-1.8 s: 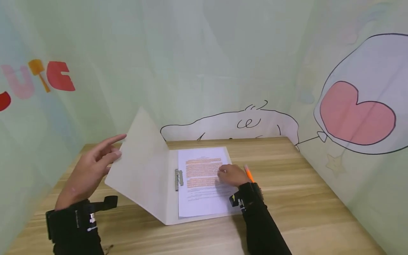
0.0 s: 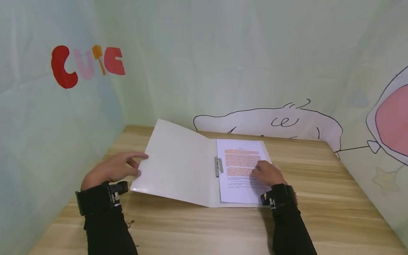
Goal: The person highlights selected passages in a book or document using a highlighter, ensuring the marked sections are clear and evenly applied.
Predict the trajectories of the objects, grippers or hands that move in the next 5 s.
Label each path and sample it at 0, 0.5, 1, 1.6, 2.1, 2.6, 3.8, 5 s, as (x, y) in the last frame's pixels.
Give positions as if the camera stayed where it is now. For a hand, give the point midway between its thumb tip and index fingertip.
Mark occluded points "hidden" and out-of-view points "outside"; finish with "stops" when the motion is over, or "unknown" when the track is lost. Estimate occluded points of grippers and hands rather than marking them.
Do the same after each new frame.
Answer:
left hand: (139, 165) (156, 167) (195, 164) (205, 170) (206, 171) (206, 169) (205, 145) (209, 148)
right hand: (246, 169) (244, 169) (235, 173) (233, 175) (236, 177) (236, 174) (265, 152) (271, 176)

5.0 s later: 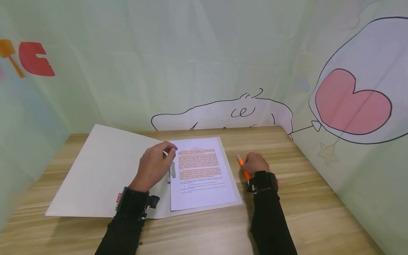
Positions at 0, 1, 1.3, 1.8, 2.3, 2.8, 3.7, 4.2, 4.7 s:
orange highlighter: (244, 169) (211, 156) (206, 160) (202, 158) (202, 158) (202, 155) (226, 146) (226, 146) (227, 141)
translucent highlighter cap: (239, 158) (199, 154) (193, 160) (192, 159) (192, 158) (193, 155) hidden hidden (216, 230)
left hand: (170, 149) (188, 152) (190, 160) (190, 160) (190, 159) (189, 156) (216, 222) (211, 226) (215, 211)
right hand: (235, 168) (205, 158) (195, 162) (188, 160) (188, 159) (189, 156) (211, 147) (210, 148) (214, 140)

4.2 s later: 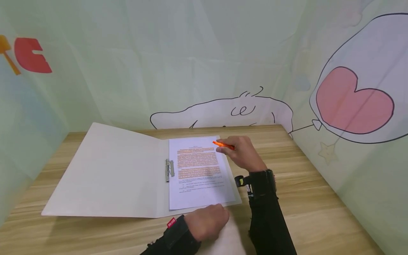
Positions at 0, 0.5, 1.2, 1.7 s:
orange highlighter: (225, 145) (226, 140) (235, 132) (229, 135)
left hand: (209, 226) (214, 211) (170, 175) (170, 180)
right hand: (209, 147) (213, 139) (217, 131) (214, 132)

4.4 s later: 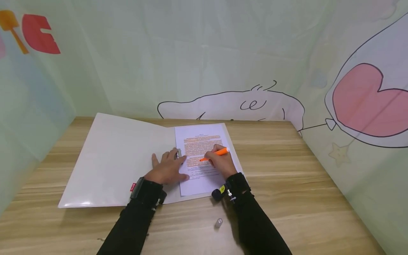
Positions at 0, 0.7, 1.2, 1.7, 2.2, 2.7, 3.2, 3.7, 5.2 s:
orange highlighter: (215, 154) (203, 161) (201, 162) (203, 162) (204, 162) (205, 161) (206, 161) (209, 160) (215, 160)
right hand: (201, 156) (188, 163) (187, 163) (189, 163) (190, 163) (192, 163) (193, 162) (195, 162) (201, 162)

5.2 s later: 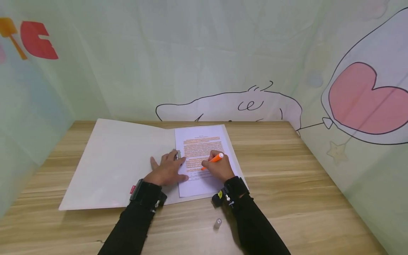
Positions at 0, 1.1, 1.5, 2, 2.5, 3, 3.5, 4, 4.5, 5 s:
orange highlighter: (214, 161) (219, 159) (220, 159) (223, 159) (225, 159) (228, 158) (229, 158) (231, 158) (233, 157) (235, 157)
right hand: (200, 163) (205, 162) (206, 162) (210, 161) (211, 161) (214, 160) (215, 160) (217, 160) (219, 160) (221, 159)

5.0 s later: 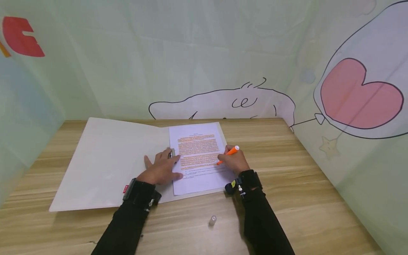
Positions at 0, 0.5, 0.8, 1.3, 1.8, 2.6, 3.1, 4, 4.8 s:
orange highlighter: (229, 154) (232, 154) (232, 154) (235, 153) (236, 153) (204, 157) stops
right hand: (215, 157) (217, 157) (218, 156) (220, 156) (221, 156) (190, 159) (188, 163) stops

